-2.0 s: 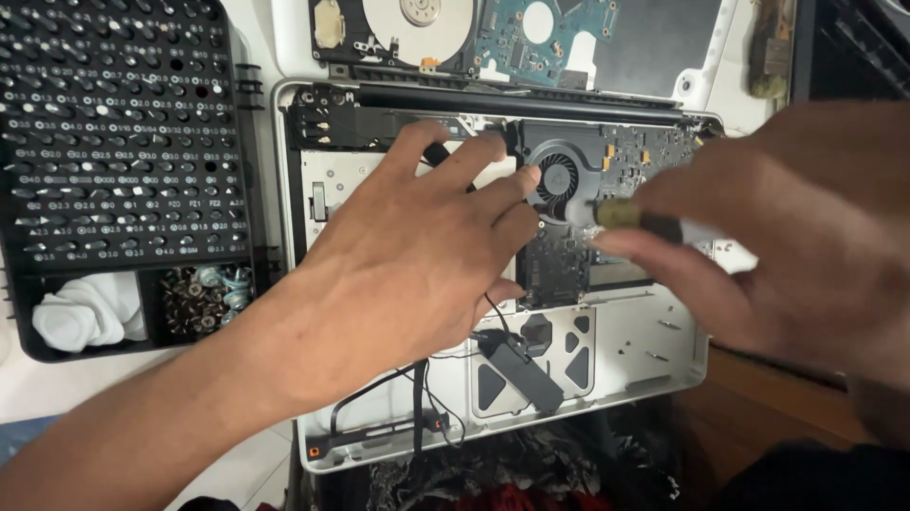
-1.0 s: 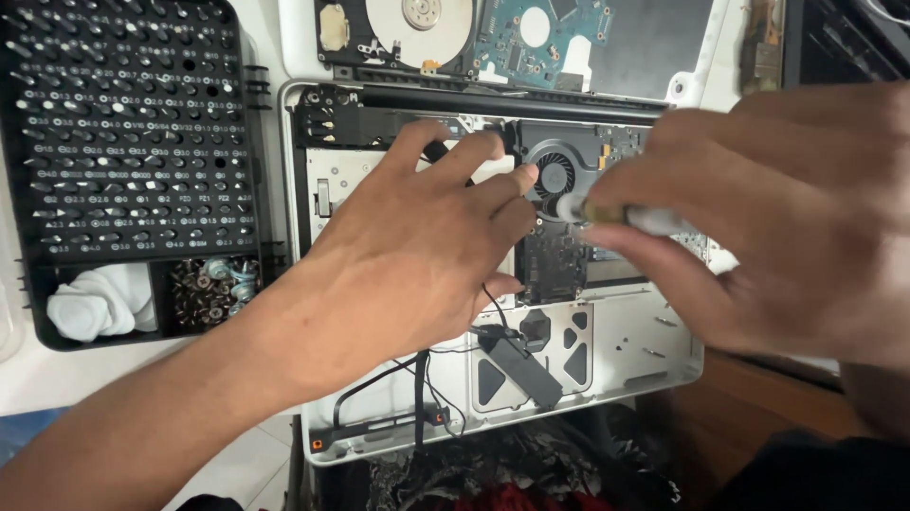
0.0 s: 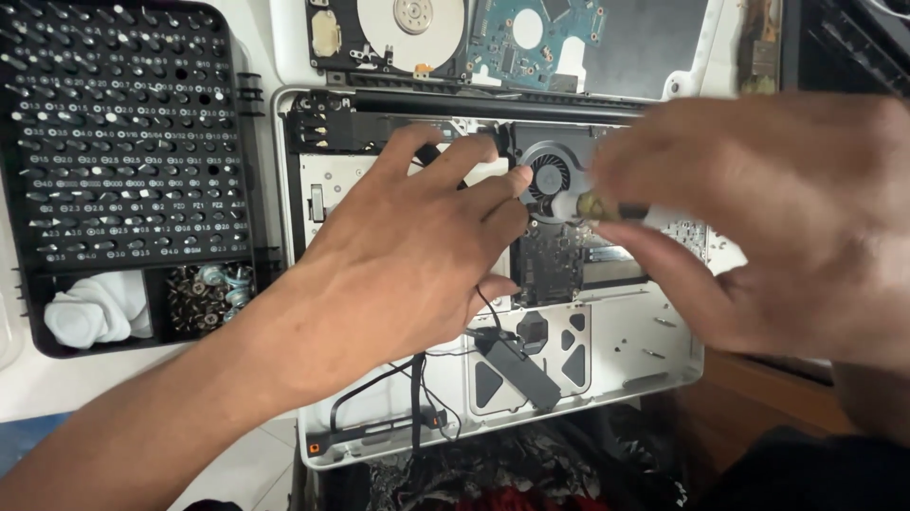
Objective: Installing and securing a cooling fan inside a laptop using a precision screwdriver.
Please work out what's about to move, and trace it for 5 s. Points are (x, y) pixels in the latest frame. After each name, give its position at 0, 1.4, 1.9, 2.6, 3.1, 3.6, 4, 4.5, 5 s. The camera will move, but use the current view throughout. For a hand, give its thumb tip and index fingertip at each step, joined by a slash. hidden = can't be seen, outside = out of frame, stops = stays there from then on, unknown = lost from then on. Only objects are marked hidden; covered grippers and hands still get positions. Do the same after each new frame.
right hand: (585, 242)/(611, 188) (589, 236)/(612, 217) (569, 235)/(619, 184) (574, 241)/(618, 167) (602, 244)/(604, 198) (574, 262)/(636, 210) (573, 252)/(634, 183) (561, 235)/(601, 208) (569, 226)/(633, 190)

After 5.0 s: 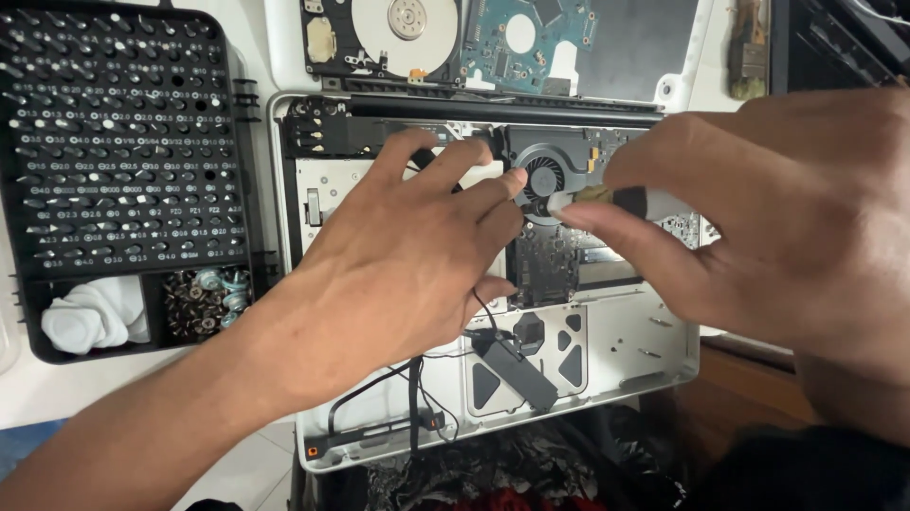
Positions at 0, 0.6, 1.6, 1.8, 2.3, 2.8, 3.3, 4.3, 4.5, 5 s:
precision screwdriver: (597, 197) (638, 194) (650, 119) (643, 121) (602, 134) (591, 90) (592, 144) (618, 123) (655, 115) (805, 282)
left hand: (504, 290)/(502, 219) (500, 292)/(499, 224) (483, 305)/(500, 226) (457, 301)/(501, 225) (497, 297)/(493, 229) (488, 303)/(498, 223) (498, 298)/(494, 228) (499, 302)/(492, 231) (499, 302)/(492, 228) (556, 331)/(525, 254)
right hand: (558, 226)/(620, 190) (610, 200)/(662, 147) (647, 102)/(704, 80) (635, 112)/(692, 83) (574, 154)/(610, 112) (549, 88)/(606, 47) (570, 168)/(596, 129) (611, 95)/(651, 58) (668, 84)/(714, 42) (873, 267)/(866, 253)

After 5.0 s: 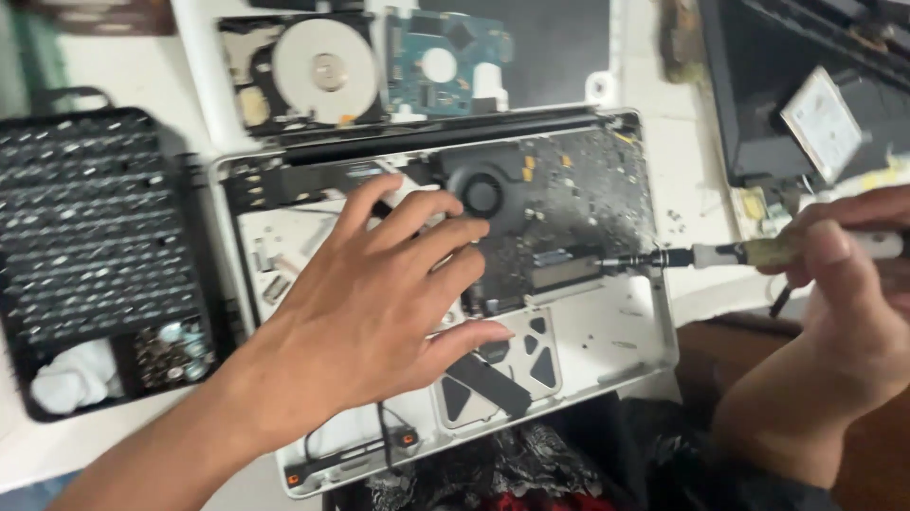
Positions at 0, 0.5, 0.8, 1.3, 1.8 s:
precision screwdriver: (768, 253) (746, 347) (745, 346) (727, 367) (729, 368)
left hand: (506, 337)/(469, 267) (601, 341)/(593, 315) (563, 325)/(585, 322) (554, 345)/(572, 320) (555, 362)/(580, 330)
right hand: (827, 229)/(824, 215) (788, 341)/(809, 338) (779, 339)/(802, 339) (744, 366)/(765, 366) (760, 365)/(779, 367)

